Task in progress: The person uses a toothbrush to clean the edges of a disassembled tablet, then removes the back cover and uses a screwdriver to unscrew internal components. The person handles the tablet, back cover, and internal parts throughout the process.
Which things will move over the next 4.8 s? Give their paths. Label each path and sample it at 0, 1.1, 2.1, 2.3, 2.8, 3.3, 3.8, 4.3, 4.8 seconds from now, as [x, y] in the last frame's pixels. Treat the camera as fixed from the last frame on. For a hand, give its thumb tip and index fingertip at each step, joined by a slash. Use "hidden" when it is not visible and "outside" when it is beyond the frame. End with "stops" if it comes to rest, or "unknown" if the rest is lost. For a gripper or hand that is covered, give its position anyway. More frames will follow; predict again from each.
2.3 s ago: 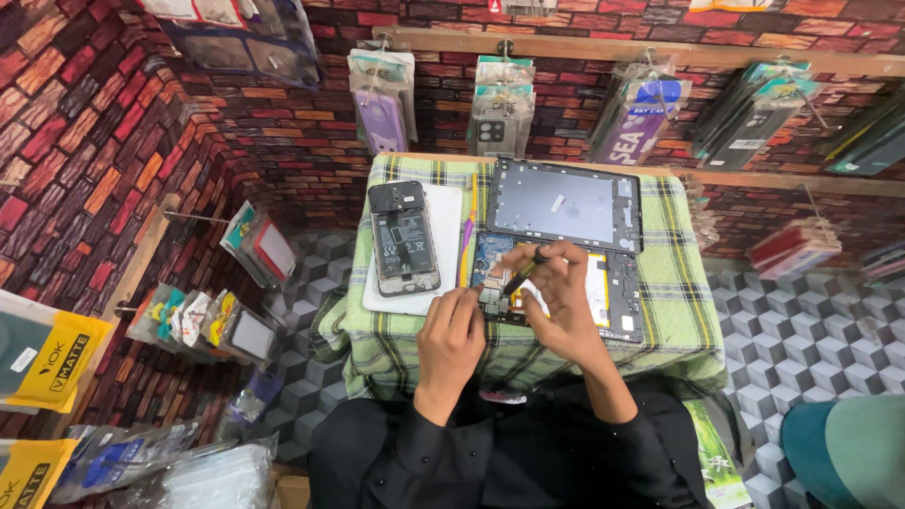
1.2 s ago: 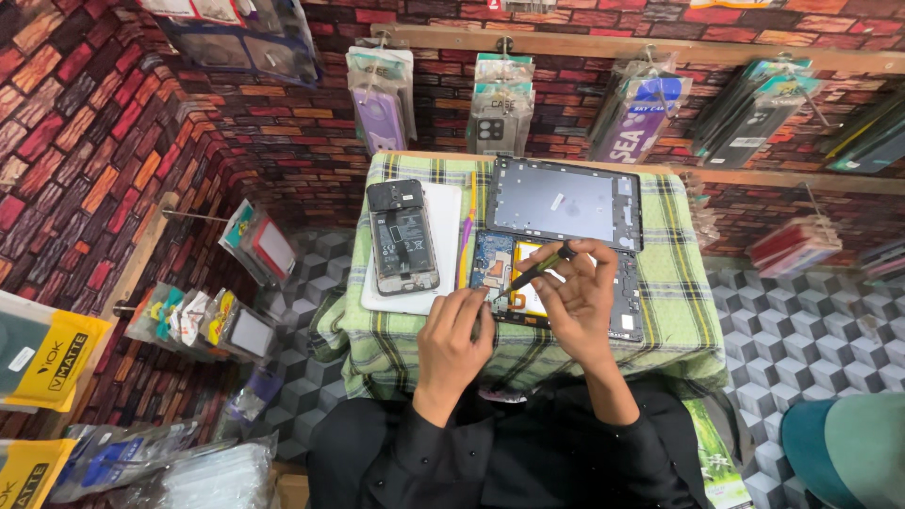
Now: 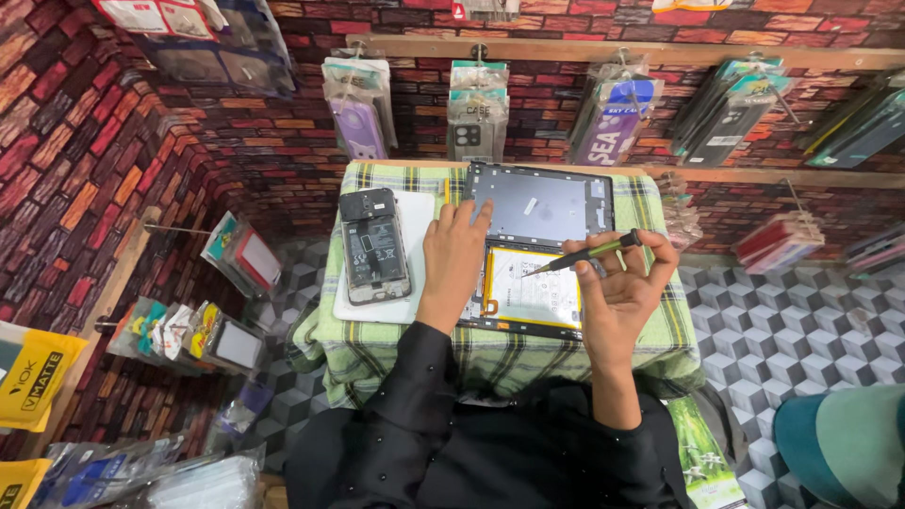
black and yellow-green screwdriver: [583, 254] [510, 239] [495, 233] [499, 233] [504, 233] [506, 231] stops
left hand: [471, 232]/[488, 201] [435, 304]/[441, 286] [448, 309]/[454, 292] [452, 314]/[459, 296] [455, 315]/[460, 294] [455, 313]/[460, 295] [453, 313]/[460, 294] [467, 292]/[474, 272] [478, 274]/[475, 275]
right hand: [576, 264]/[636, 236] [503, 248]/[526, 211] [488, 251]/[501, 209] [493, 245]/[512, 209] [491, 249]/[520, 210] [500, 247]/[523, 208] [496, 247]/[524, 206] [503, 244]/[532, 206] [512, 241]/[537, 204]

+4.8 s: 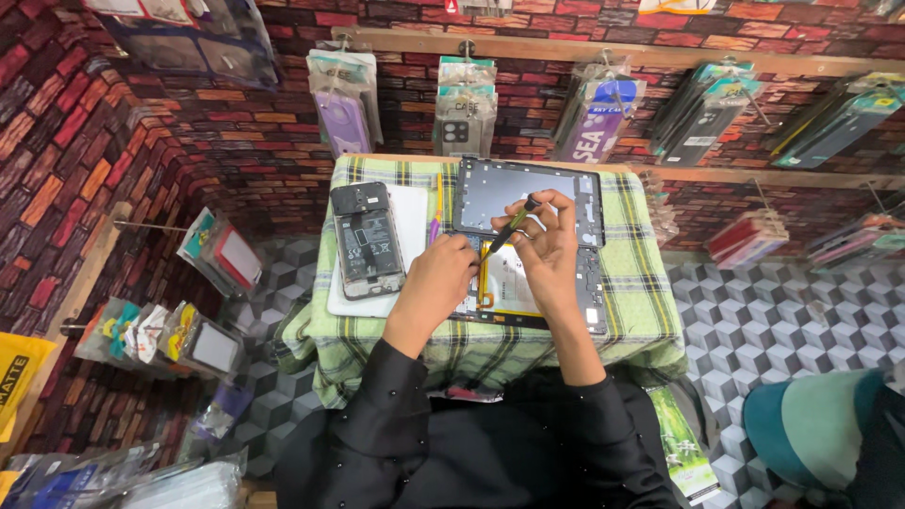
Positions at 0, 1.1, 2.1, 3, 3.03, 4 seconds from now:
black and yellow-green screwdriver: [509, 228] [538, 221] [544, 219] [546, 217] [546, 217] [501, 242]
left hand: [473, 269]/[471, 271] [462, 267]/[467, 262] [470, 259]/[472, 253] [449, 243]/[448, 218] [451, 247]/[448, 225] [441, 329]/[441, 320]
right hand: [508, 236]/[534, 200] [539, 221]/[578, 194] [547, 221]/[588, 197] [541, 222]/[586, 199] [539, 222]/[583, 199] [495, 242]/[532, 210]

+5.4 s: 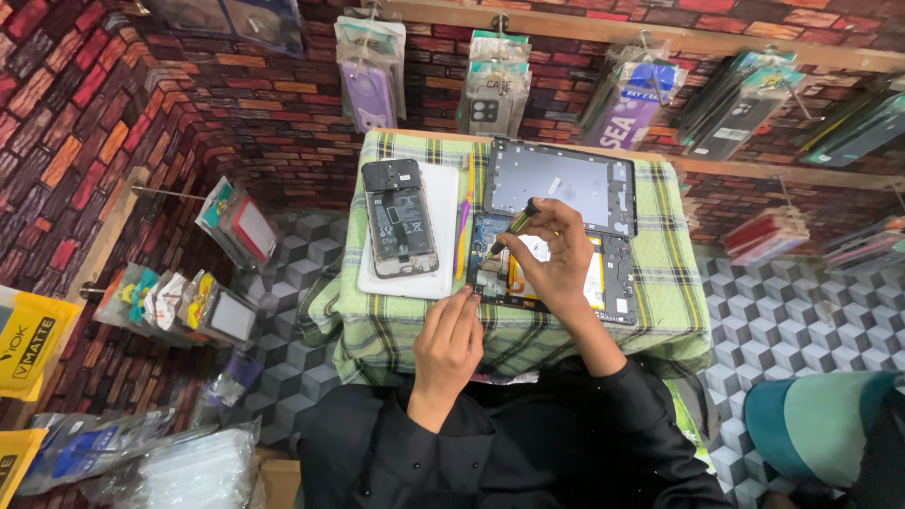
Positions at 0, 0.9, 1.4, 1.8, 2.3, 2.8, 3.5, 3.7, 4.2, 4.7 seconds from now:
black and yellow-green screwdriver: [511, 230] [510, 234] [509, 236] [510, 236] [491, 232] [496, 227] stops
right hand: [502, 238]/[537, 201] [502, 242]/[537, 211] [502, 244]/[537, 212] [502, 244]/[537, 212] [493, 246]/[503, 204] [495, 241]/[510, 204] [495, 240]/[519, 200] [492, 248]/[515, 205] stops

